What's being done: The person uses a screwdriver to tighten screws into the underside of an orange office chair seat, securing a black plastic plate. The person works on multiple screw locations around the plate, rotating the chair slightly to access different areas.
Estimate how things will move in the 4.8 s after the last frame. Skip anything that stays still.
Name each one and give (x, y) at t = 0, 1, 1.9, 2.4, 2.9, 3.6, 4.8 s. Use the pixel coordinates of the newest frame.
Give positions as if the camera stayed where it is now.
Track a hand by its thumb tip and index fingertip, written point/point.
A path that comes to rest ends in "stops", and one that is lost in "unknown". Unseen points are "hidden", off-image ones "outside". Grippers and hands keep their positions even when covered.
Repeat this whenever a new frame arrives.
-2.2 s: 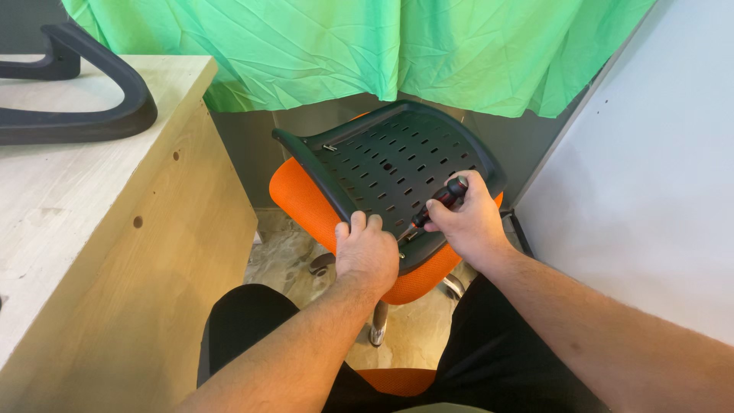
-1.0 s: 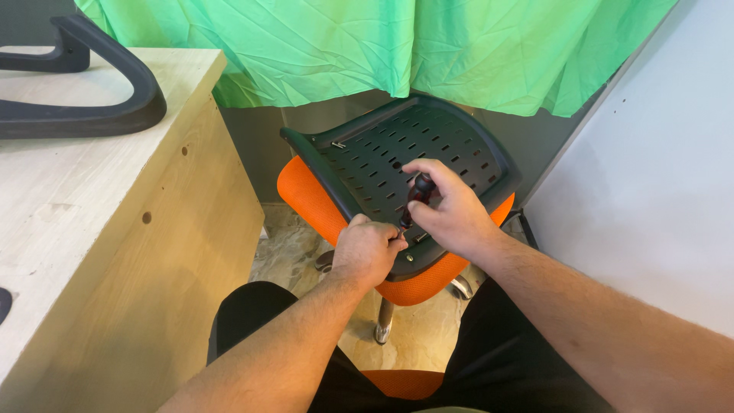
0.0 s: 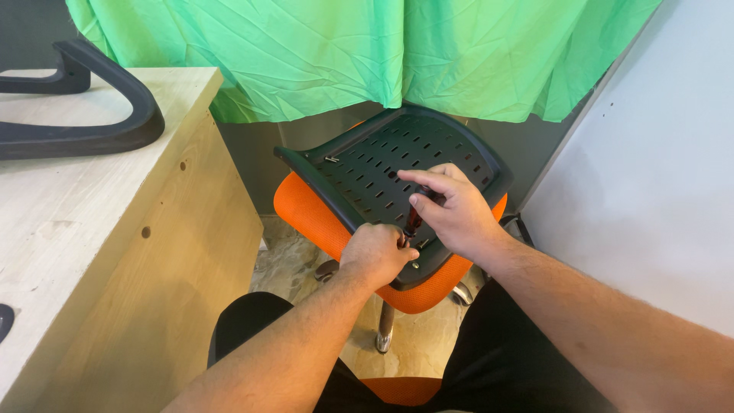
left hand: (415, 257)/(400, 253) (420, 226)/(418, 217) (422, 228)/(408, 215) (425, 215)/(424, 207) (420, 221)/(419, 209) (422, 225)/(413, 214) (416, 216)/(416, 207)
right hand: (412, 199)/(399, 174) (413, 200)/(403, 179) (422, 187)/(413, 171) (427, 182)/(415, 166) stops

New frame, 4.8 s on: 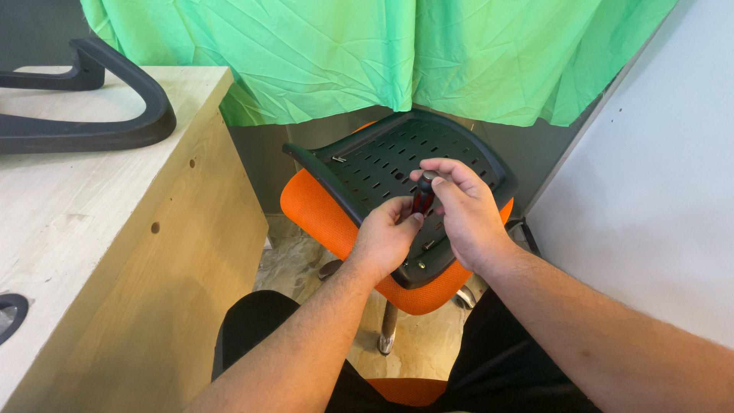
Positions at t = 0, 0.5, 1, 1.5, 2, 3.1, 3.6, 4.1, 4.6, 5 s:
left hand: (423, 215)/(423, 206) (424, 215)/(424, 203) (424, 222)/(419, 207) (426, 225)/(415, 211) (424, 223)/(416, 211) (418, 229)/(419, 221) (415, 223)/(424, 218) (413, 220)/(418, 215) (413, 222)/(421, 213) (415, 228)/(418, 219)
right hand: (437, 180)/(424, 167) (436, 176)/(429, 164) (430, 178)/(424, 163) (430, 174)/(422, 162) (427, 179)/(420, 166) (416, 194)/(407, 167) (419, 188)/(407, 160) (423, 179)/(416, 162) (434, 178)/(418, 162) (425, 177)/(417, 166)

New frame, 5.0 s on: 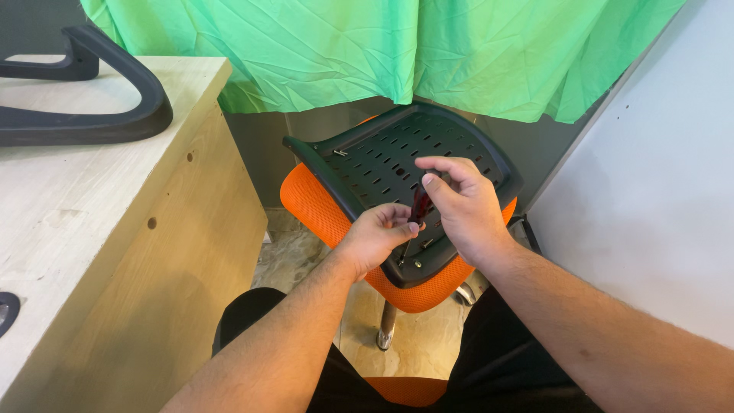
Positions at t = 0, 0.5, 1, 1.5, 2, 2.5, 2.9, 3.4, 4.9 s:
left hand: (416, 227)/(419, 218) (414, 220)/(420, 213) (415, 217)/(423, 211) (416, 218)/(423, 209) (417, 224)/(419, 216) (417, 224)/(417, 215) (422, 237)/(414, 216) (400, 263)/(399, 258) (398, 262)/(402, 257)
right hand: (427, 175)/(420, 164) (435, 171)/(424, 157) (438, 171)/(422, 157) (443, 172)/(429, 152) (436, 172)/(426, 153) (433, 169)/(424, 158) (445, 167)/(427, 153) (431, 171)/(422, 152) (433, 177)/(425, 155)

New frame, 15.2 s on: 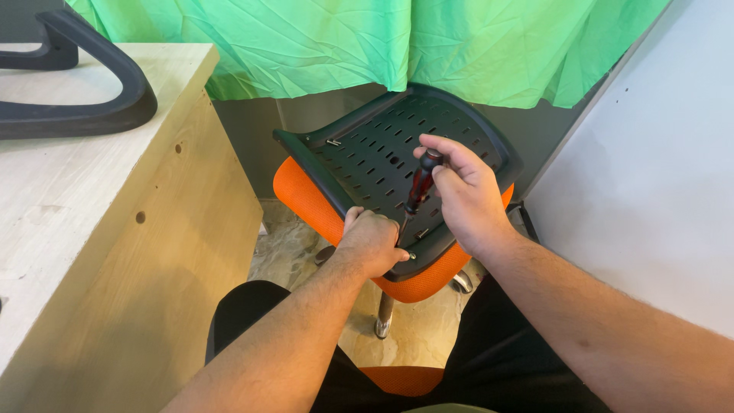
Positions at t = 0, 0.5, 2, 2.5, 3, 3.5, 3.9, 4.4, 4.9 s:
left hand: (405, 259)/(390, 252) (401, 259)/(394, 252) (403, 253)/(393, 248) (408, 254)/(392, 247) (400, 253)/(394, 254) (408, 256)/(390, 247) (407, 255)/(389, 244) (402, 253)/(392, 251) (412, 251)/(396, 236)
right hand: (435, 171)/(422, 142) (425, 166)/(422, 143) (440, 160)/(435, 130) (433, 163)/(426, 136) (439, 160)/(432, 132) (436, 160)/(428, 137) (428, 162)/(424, 137) (444, 158)/(435, 132) (441, 156)/(432, 132)

